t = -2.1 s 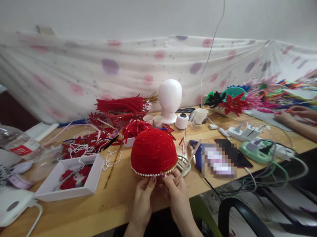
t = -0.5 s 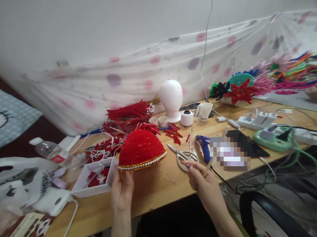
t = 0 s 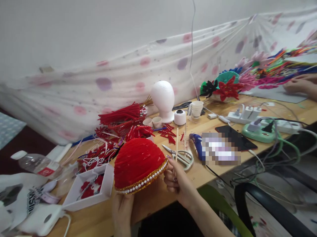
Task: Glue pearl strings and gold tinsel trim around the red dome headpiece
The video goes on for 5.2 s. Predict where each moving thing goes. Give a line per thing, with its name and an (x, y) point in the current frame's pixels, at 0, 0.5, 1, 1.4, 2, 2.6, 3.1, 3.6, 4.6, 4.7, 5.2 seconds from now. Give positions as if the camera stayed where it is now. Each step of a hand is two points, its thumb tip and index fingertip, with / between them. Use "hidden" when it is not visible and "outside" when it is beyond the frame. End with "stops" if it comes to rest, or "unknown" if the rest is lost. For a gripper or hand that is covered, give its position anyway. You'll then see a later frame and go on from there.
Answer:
red dome headpiece with pearl trim: (140, 165) (137, 170) (139, 159) (141, 158) (137, 151) (132, 150) (136, 144) (138, 146) (144, 143) (144, 143) (141, 144)
thin wooden stick: (177, 149) (175, 153) (177, 152) (174, 150) (172, 140) (164, 136) (157, 131) (169, 147) (165, 175) stops
blue hot glue gun: (198, 144) (198, 144) (198, 144) (198, 144) (198, 144) (198, 144) (198, 144) (198, 144) (186, 134) (185, 133) (155, 129)
left hand: (118, 176)/(123, 164) (105, 184)/(113, 170) (111, 173)/(115, 164) (131, 177)/(123, 165) (125, 173)/(129, 190) (122, 162)/(129, 163) (125, 144)/(131, 147) (134, 149)/(132, 142) (137, 145)/(137, 134) stops
right hand: (165, 155)/(171, 172) (159, 158)/(168, 175) (158, 163)/(168, 182) (155, 163)/(163, 189) (150, 150)/(161, 168) (140, 151)/(153, 168) (148, 143)/(151, 159) (170, 157)/(171, 152) unknown

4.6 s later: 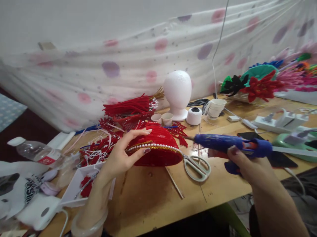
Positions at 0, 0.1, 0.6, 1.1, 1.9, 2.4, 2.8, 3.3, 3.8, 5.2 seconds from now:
blue hot glue gun: (218, 145) (218, 144) (184, 135) (182, 135) (237, 147) (220, 150) (222, 158) stops
left hand: (148, 148)/(148, 135) (149, 148)/(149, 134) (148, 148)/(150, 135) (148, 149)/(149, 135) (148, 150)/(150, 147) (149, 154)/(152, 152) (149, 157)/(151, 154) (153, 159)/(157, 155) (155, 156)/(159, 153) (155, 157)/(157, 154)

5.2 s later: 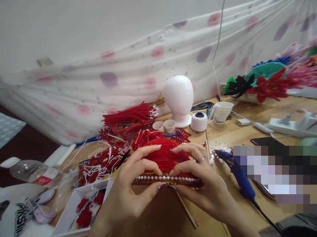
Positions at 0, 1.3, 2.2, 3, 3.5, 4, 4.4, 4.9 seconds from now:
red dome headpiece with pearl trim: (165, 163) (164, 161) (164, 161) (166, 159) (157, 169) (161, 166) (161, 166) (153, 169)
left hand: (158, 179)/(160, 177) (156, 177)/(158, 172) (157, 177)/(157, 176) (153, 170)/(155, 150) unknown
right hand: (173, 179)/(171, 177) (176, 175)/(170, 174) (175, 176)/(171, 175) (174, 179)/(178, 156) (173, 178)/(175, 153) (199, 198)/(189, 201) (213, 179)/(205, 161) (185, 188)/(182, 181)

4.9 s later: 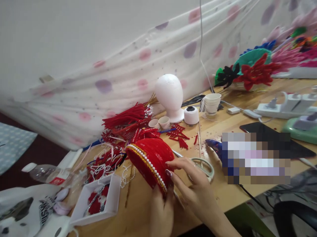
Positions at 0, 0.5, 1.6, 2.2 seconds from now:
red dome headpiece with pearl trim: (150, 163) (152, 165) (155, 166) (139, 169)
left hand: (171, 182)/(171, 177) (166, 183)/(168, 181) (164, 187)/(165, 179) (121, 188)/(123, 173)
right hand: (171, 172)/(167, 166) (177, 157)/(172, 160) (161, 139)/(164, 147) (169, 151)/(170, 140)

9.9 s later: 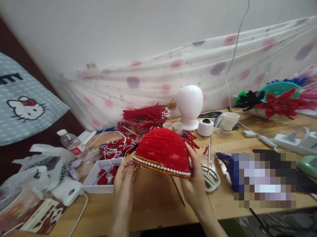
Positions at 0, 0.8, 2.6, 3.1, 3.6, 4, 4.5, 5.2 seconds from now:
red dome headpiece with pearl trim: (162, 153) (169, 149) hidden hidden (168, 142) (167, 144) (174, 144) (168, 134)
gold tinsel stem: hidden hidden hidden hidden (159, 104) (157, 69) (145, 98) (157, 129)
left hand: (134, 161)/(134, 159) (131, 178)/(136, 176) (156, 111)/(155, 109) (153, 110)/(152, 108) (151, 103)/(150, 101) (144, 85)/(146, 86) (137, 112)/(143, 117) (156, 146)/(151, 125)
right hand: (178, 165)/(186, 144) (187, 154)/(173, 142) unknown

